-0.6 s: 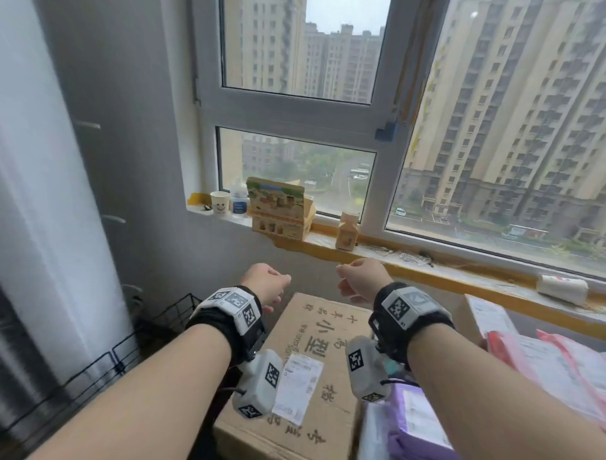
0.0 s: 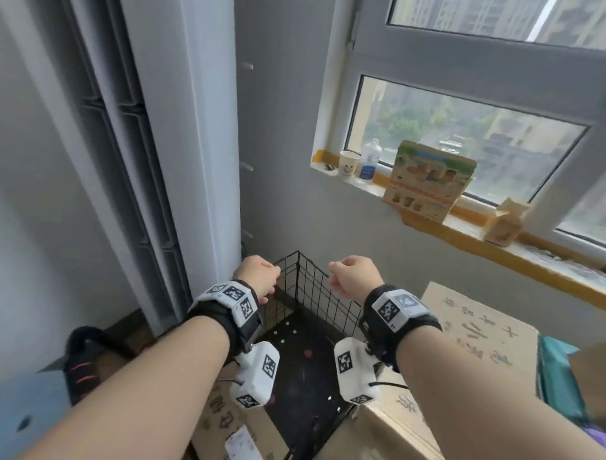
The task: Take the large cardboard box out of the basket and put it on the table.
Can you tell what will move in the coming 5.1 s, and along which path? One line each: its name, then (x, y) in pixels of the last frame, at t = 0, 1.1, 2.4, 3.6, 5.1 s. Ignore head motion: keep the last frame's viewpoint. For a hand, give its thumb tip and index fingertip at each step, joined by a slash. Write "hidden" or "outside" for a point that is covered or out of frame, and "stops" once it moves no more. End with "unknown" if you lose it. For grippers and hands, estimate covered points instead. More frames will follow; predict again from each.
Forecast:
large flat cardboard box with shipping label: (232, 432) (232, 432) (230, 420) (259, 371) (434, 200)
left hand: (276, 267)/(280, 273) (212, 350)/(215, 353) (214, 412)/(197, 439) (231, 381)/(215, 376) (381, 186)/(362, 136)
right hand: (330, 264)/(329, 273) (257, 338)/(255, 340) (247, 398)/(257, 401) (293, 378)/(288, 356) (500, 194)/(494, 192)

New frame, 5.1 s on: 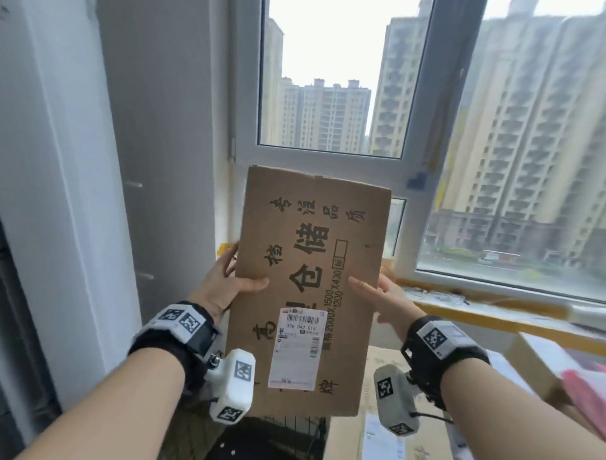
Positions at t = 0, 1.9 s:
large flat cardboard box with shipping label: (306, 290) (401, 405)
left hand: (267, 286)/(244, 246) (352, 388)/(354, 386)
right hand: (346, 275)/(348, 269) (458, 414)/(456, 416)

